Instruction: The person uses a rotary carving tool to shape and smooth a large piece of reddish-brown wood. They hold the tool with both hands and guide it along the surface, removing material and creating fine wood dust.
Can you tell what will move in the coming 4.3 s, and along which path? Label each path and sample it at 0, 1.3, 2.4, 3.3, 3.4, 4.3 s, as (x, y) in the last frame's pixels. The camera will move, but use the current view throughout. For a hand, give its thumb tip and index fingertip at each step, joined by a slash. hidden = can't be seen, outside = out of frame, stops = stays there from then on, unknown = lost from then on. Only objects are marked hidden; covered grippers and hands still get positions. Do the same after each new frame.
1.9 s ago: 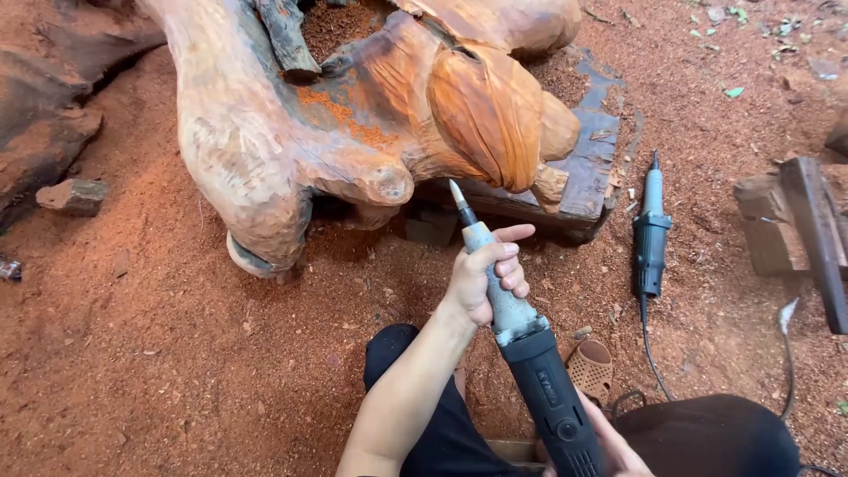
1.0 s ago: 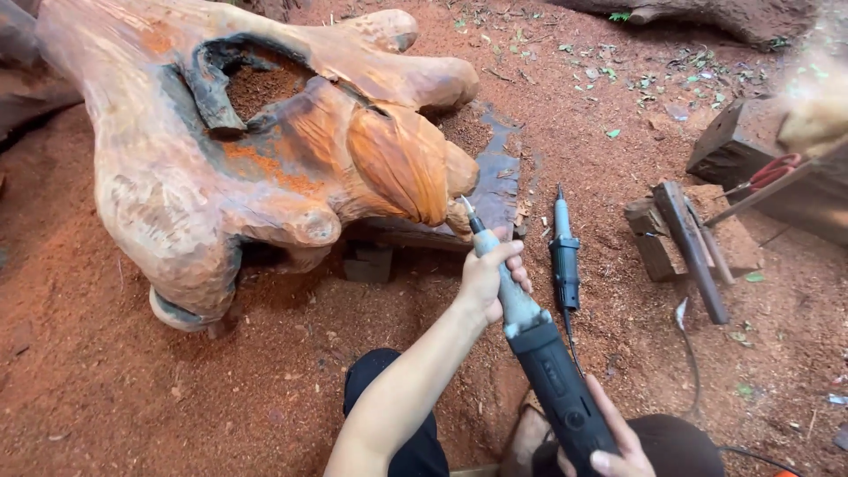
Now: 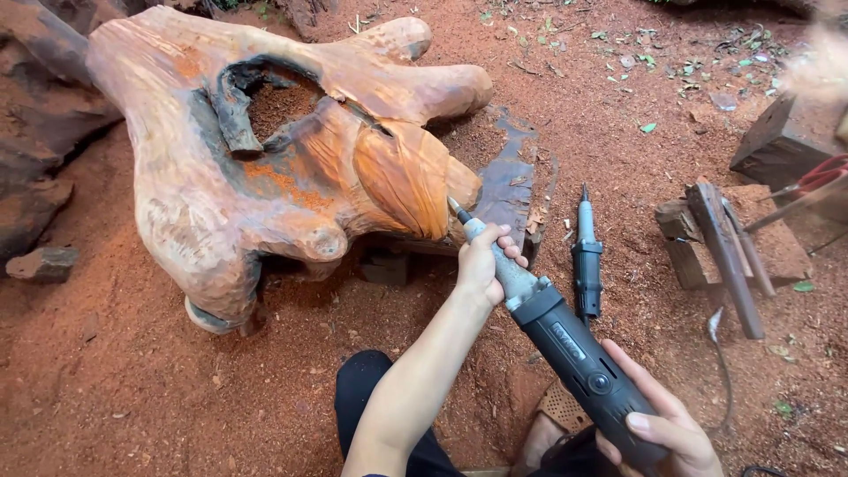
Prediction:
large black and silver rotary carving tool: (537, 306) (531, 328) (513, 353) (506, 361) (509, 363) (493, 352)
left hand: (510, 229)/(496, 235) (506, 247)/(493, 232) (500, 271)/(489, 250) (493, 279)/(487, 255) (494, 284)/(489, 262) (476, 279)/(486, 248)
right hand: (633, 421)/(606, 342) (616, 444)/(597, 366) (572, 468)/(569, 392) (562, 474)/(558, 399) (567, 476)/(562, 402) (520, 459)/(528, 406)

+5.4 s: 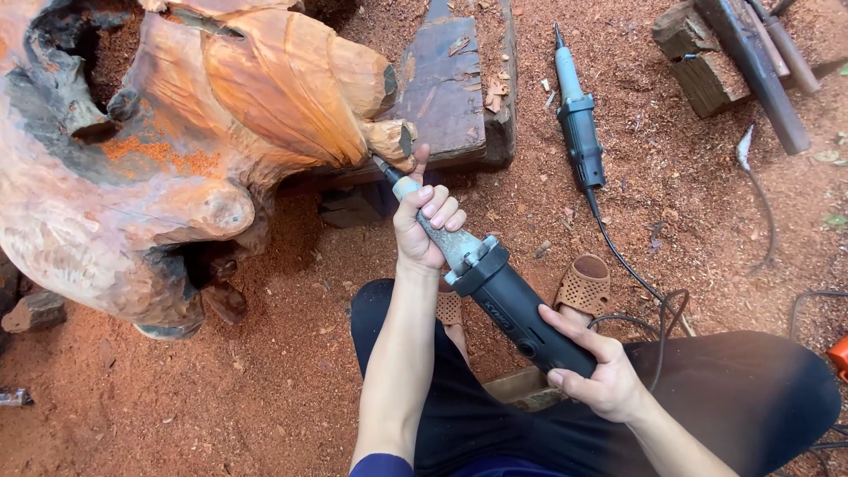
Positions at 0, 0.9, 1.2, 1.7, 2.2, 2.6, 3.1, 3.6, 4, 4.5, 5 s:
large black and silver rotary carving tool: (480, 269) (488, 268) (489, 268) (490, 269) (491, 270) (494, 270) (483, 266) (474, 284) (475, 287) (489, 312) (478, 317)
left hand: (433, 194)/(426, 149) (438, 190)/(425, 150) (440, 191)/(426, 149) (440, 190)/(426, 150) (441, 190)/(426, 148) (442, 185)/(425, 144) (434, 187)/(427, 141) (427, 198)/(423, 149) (430, 195)/(427, 153) (463, 225)/(476, 171) (451, 237)/(458, 217)
right hand: (551, 374)/(544, 313) (569, 372)/(559, 305) (571, 373)/(561, 306) (574, 374)/(564, 309) (577, 375)/(568, 306) (576, 372)/(570, 300) (559, 372)/(557, 301) (543, 408)/(547, 332) (544, 415)/(550, 335) (534, 404)/(533, 324) (516, 397)/(509, 352)

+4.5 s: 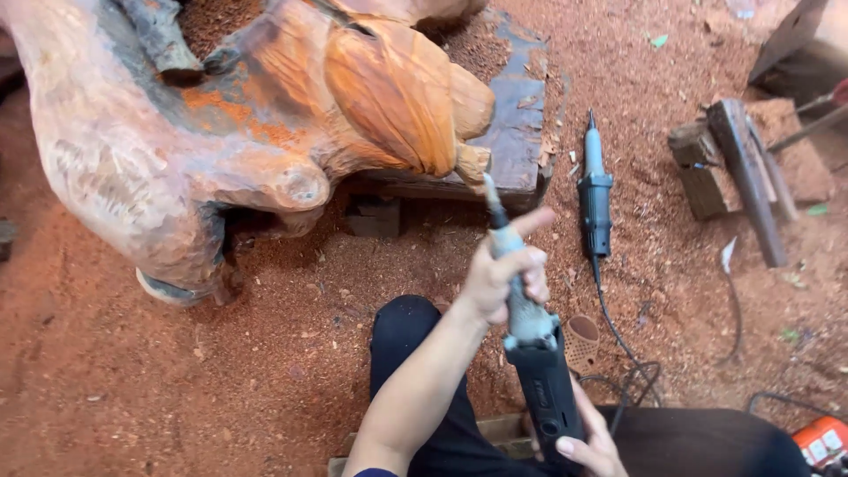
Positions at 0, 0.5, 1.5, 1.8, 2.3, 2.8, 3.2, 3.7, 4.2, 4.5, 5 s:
large black and silver rotary carving tool: (534, 344) (508, 349) (459, 265) (460, 274) (484, 278) (486, 300) (500, 332) (492, 341) (554, 336) (682, 281) (642, 349)
left hand: (544, 257)/(554, 213) (510, 267)/(518, 251) (408, 192)/(397, 174) (425, 187)/(418, 193) (443, 198)/(430, 200) (433, 217)/(452, 179) (482, 248)/(489, 230) (479, 258)/(482, 250) (528, 232)/(530, 225) (617, 175)/(630, 162) (693, 227)/(683, 222)
right hand: (560, 442)/(558, 367) (528, 435)/(516, 392) (527, 329)/(520, 272) (517, 356)/(522, 295) (544, 346)/(542, 289) (557, 404)/(564, 336) (528, 407)/(522, 357) (515, 398)/(509, 371) unknown

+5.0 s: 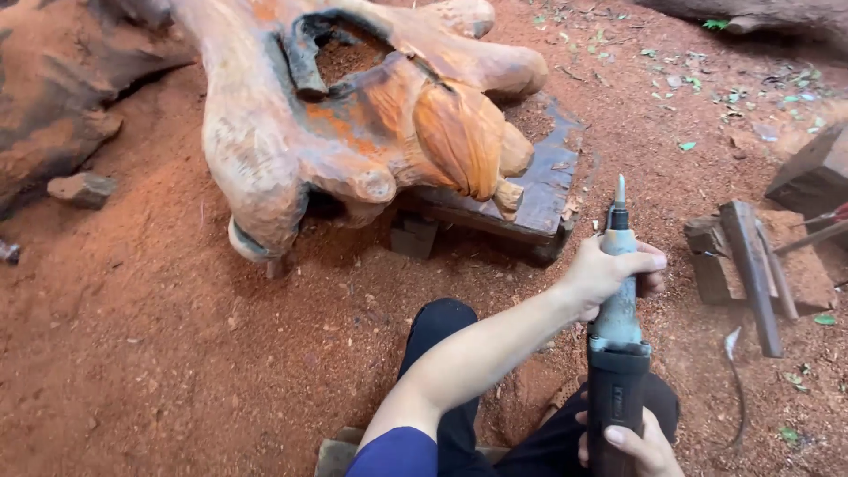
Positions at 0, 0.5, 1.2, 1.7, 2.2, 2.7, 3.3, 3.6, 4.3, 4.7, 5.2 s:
large black and silver rotary carving tool: (619, 358) (585, 330) (559, 322) (561, 326) (570, 328) (580, 330) (599, 343) (579, 334) (579, 306) (602, 271) (607, 259)
left hand: (665, 259)/(659, 256) (562, 240)/(570, 239) (544, 240)/(551, 234) (546, 246)/(553, 242) (554, 249)/(559, 246) (561, 253)/(565, 250) (581, 260)/(588, 258) (558, 243)/(571, 238) (550, 224)/(562, 214) (557, 202)/(565, 189) (561, 190)/(569, 179)
right hand: (613, 432)/(590, 394) (642, 434)/(650, 374) (598, 422)/(614, 370) (601, 426)/(614, 375) (619, 427)/(623, 376) (631, 426)/(634, 376) (645, 439)/(650, 386) (617, 448)/(629, 389) (634, 413)/(640, 355) (682, 358)/(670, 301) (690, 342)/(676, 288)

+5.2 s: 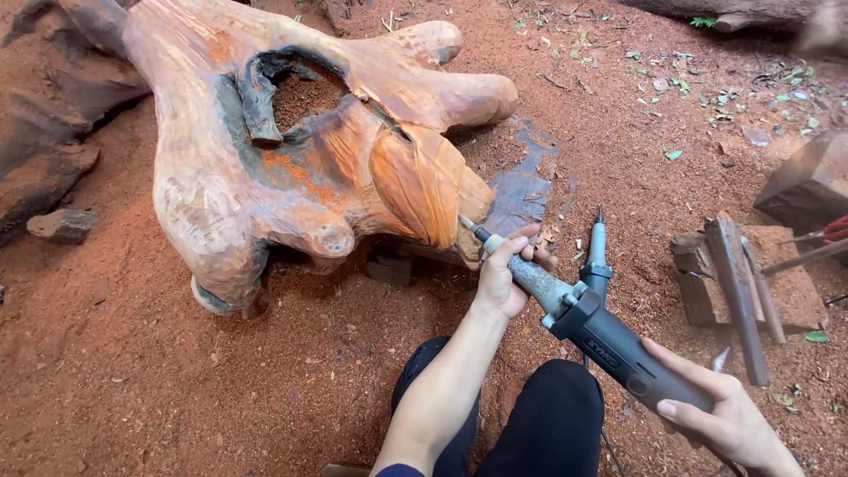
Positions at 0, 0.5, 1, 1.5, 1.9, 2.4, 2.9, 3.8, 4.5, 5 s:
large black and silver rotary carving tool: (575, 313) (581, 313) (593, 308) (588, 301) (586, 301) (592, 302) (597, 307) (560, 351) (562, 338) (562, 334)
left hand: (526, 240)/(535, 227) (526, 243)/(534, 232) (529, 242)/(539, 246) (525, 237)/(528, 240) (526, 235)/(526, 243) (528, 240)/(529, 246) (535, 245)/(535, 251) (530, 272)/(525, 271) (528, 261)/(523, 266) (526, 258)/(522, 261)
right hand: (659, 405)/(646, 342) (675, 404)/(658, 337) (703, 398)/(678, 332) (694, 391)/(670, 323) (691, 396)/(671, 327) (701, 391)/(676, 324) (707, 401)/(681, 330) (622, 468)/(628, 403) (632, 468)/(639, 389) (640, 468)/(640, 384)

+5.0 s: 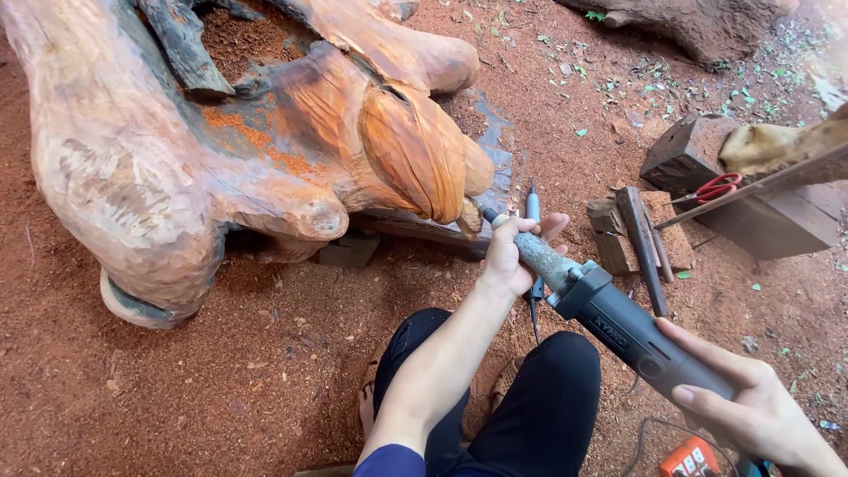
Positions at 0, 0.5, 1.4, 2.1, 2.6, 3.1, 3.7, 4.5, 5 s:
large black and silver rotary carving tool: (582, 291) (581, 293) (575, 310) (592, 295) (591, 301) (586, 302) (582, 303) (577, 305) (575, 306)
left hand: (533, 224)/(529, 227) (532, 226)/(528, 230) (531, 237)/(531, 239) (534, 230)/(534, 238) (543, 236)/(544, 238) (542, 236)/(539, 234) (539, 237)/(533, 237) (535, 241)/(533, 239) (531, 244)/(532, 243)
right hand: (676, 394)/(658, 325) (672, 397)/(658, 327) (657, 434)/(646, 361) (689, 389)/(672, 326) (679, 395)/(662, 334) (669, 392)/(654, 333) (660, 391)/(646, 334) (649, 388)/(636, 332) (654, 388)/(639, 334)

